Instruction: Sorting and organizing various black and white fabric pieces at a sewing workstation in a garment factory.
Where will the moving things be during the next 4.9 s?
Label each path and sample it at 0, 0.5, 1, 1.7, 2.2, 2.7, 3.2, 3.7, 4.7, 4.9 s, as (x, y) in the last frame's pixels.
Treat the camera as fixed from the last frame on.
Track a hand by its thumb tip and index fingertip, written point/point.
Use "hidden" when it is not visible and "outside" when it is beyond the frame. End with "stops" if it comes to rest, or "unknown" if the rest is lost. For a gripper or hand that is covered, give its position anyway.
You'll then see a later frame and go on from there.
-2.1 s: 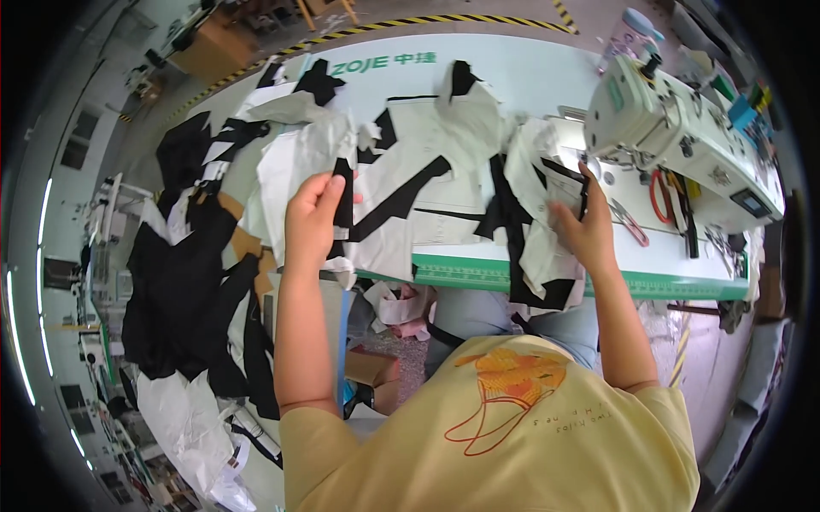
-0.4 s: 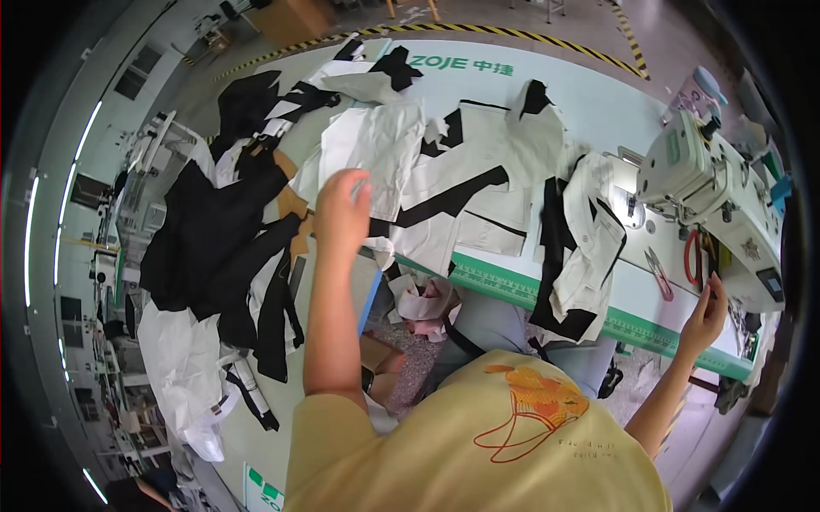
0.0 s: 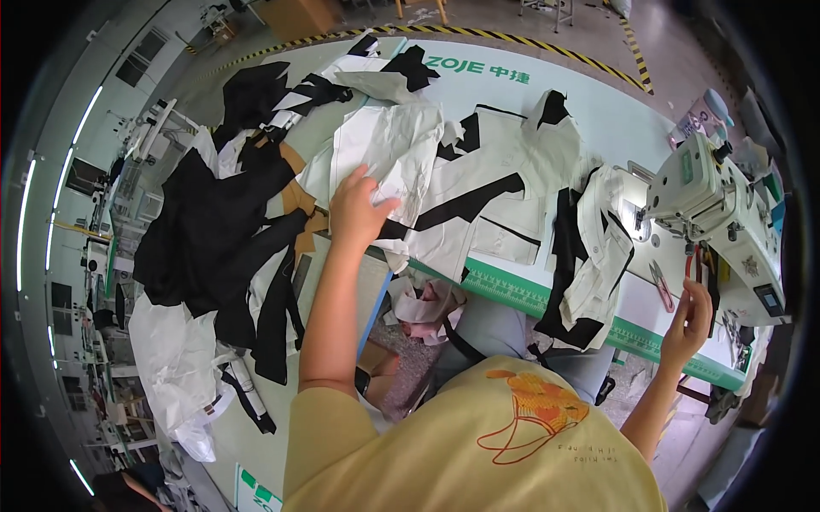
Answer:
large crumpled white pattern with black fabric: (388, 154) (361, 156) (374, 169) (385, 174) (339, 122) (453, 24) outside outside (327, 60) (380, 72)
small white paper label: hidden hidden (506, 209) (374, 181) (323, 183) (331, 176) (352, 166) (365, 168) (409, 178) (409, 178)
left hand: (395, 203)/(374, 183) (332, 161)/(341, 165) (454, 243)/(436, 205) (364, 190)/(364, 185) (309, 197)/(308, 188) (320, 193)/(316, 185) (385, 200)/(353, 163) (392, 22)/(355, 5) (312, 83)/(319, 98) (401, 126)/(387, 113)
right hand: (688, 293)/(689, 282) (621, 276)/(618, 267) (497, 219)/(498, 189) (464, 190)/(479, 179) (428, 53)/(416, 68) unknown

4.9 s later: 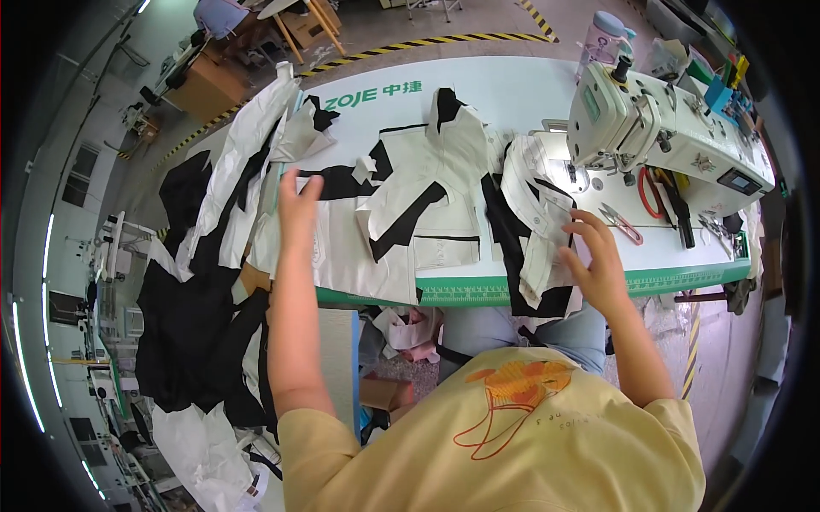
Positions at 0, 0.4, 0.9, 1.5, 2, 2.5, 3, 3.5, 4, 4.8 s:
irregular white pattern with black fabric: (427, 179) (432, 169) (324, 87) (268, 164) stops
wide black fabric panel with white pattern: (348, 246) (348, 246) (348, 246) (348, 246) (241, 173) (211, 131) (224, 174) (234, 175) (233, 159) (456, 196)
left hand: (315, 180)/(299, 172) (419, 197)/(393, 162) (287, 116)/(266, 105) (350, 293)/(347, 240) (221, 206)/(217, 203) (153, 150)/(160, 139) (210, 204)/(222, 204) (300, 197)/(292, 187) (250, 173)/(247, 162) (397, 264)/(431, 247)
right hand: (567, 253)/(571, 229) (534, 259)/(538, 225) stops

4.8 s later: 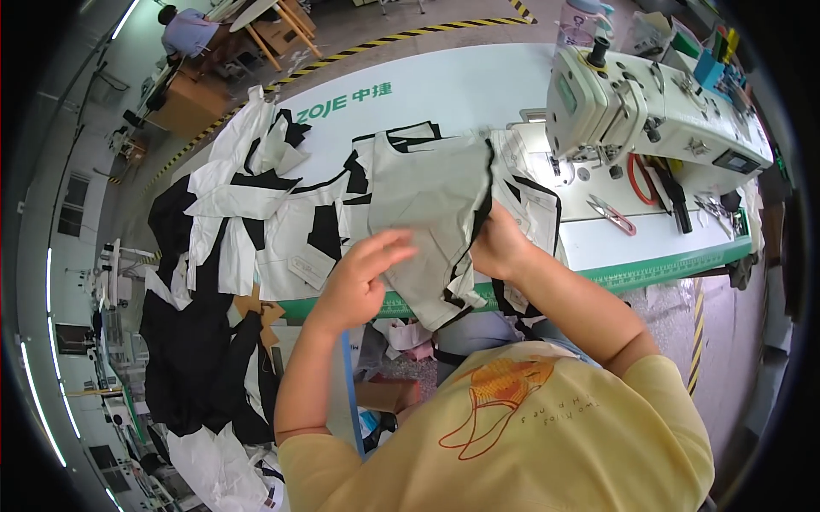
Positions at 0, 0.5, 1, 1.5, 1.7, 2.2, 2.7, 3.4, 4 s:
wide black fabric panel with white pattern: (429, 211) (403, 243) (350, 239) (323, 227) (315, 228) (306, 248) (426, 243) (204, 158) (221, 186)
tapered white pattern with black fabric: (409, 227) (409, 227) (409, 227) (409, 227) (409, 227) (409, 227) (409, 227) (409, 227) (351, 239)
small black fabric piece: (325, 230) (325, 230) (325, 230) (325, 230) (325, 230) (325, 230) (325, 230) (325, 230) (299, 223)
left hand: (381, 279)/(413, 260) (353, 207)/(378, 213) (248, 253)/(267, 231) (188, 260)/(203, 225) (185, 270)/(198, 229) (165, 256)/(188, 219) (344, 280)/(348, 235) (185, 167)/(157, 169) (305, 223)/(300, 221)
right hand: (471, 184)/(434, 187) (433, 228)/(424, 208) (449, 218)/(440, 204) (476, 188)/(457, 182) (480, 193)/(460, 184) (490, 185)/(472, 172) (472, 228)/(466, 218) (509, 225)/(494, 207) (530, 257)/(522, 242)

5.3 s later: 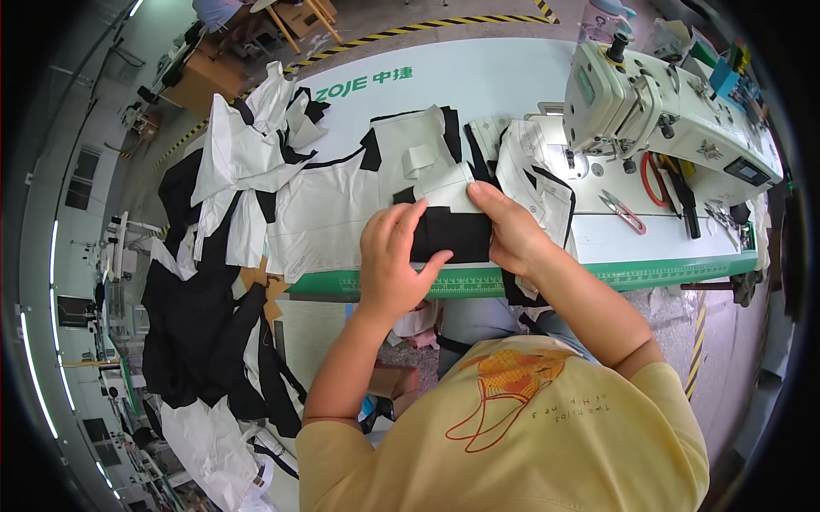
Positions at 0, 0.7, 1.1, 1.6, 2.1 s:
tapered white pattern with black fabric: (448, 189) (448, 179) (445, 201) (452, 220) (458, 236)
small black fabric piece: (448, 236) (444, 239) (382, 200) (314, 150) (355, 152)
left hand: (440, 252)/(425, 204) (399, 242)/(396, 232) (343, 187)/(358, 173) (262, 113)/(279, 95) (294, 141)/(295, 83)
right hand: (473, 180)/(450, 186) (467, 168)/(451, 167) (460, 189)/(443, 188) (465, 219)/(452, 219) (474, 229)/(460, 228)

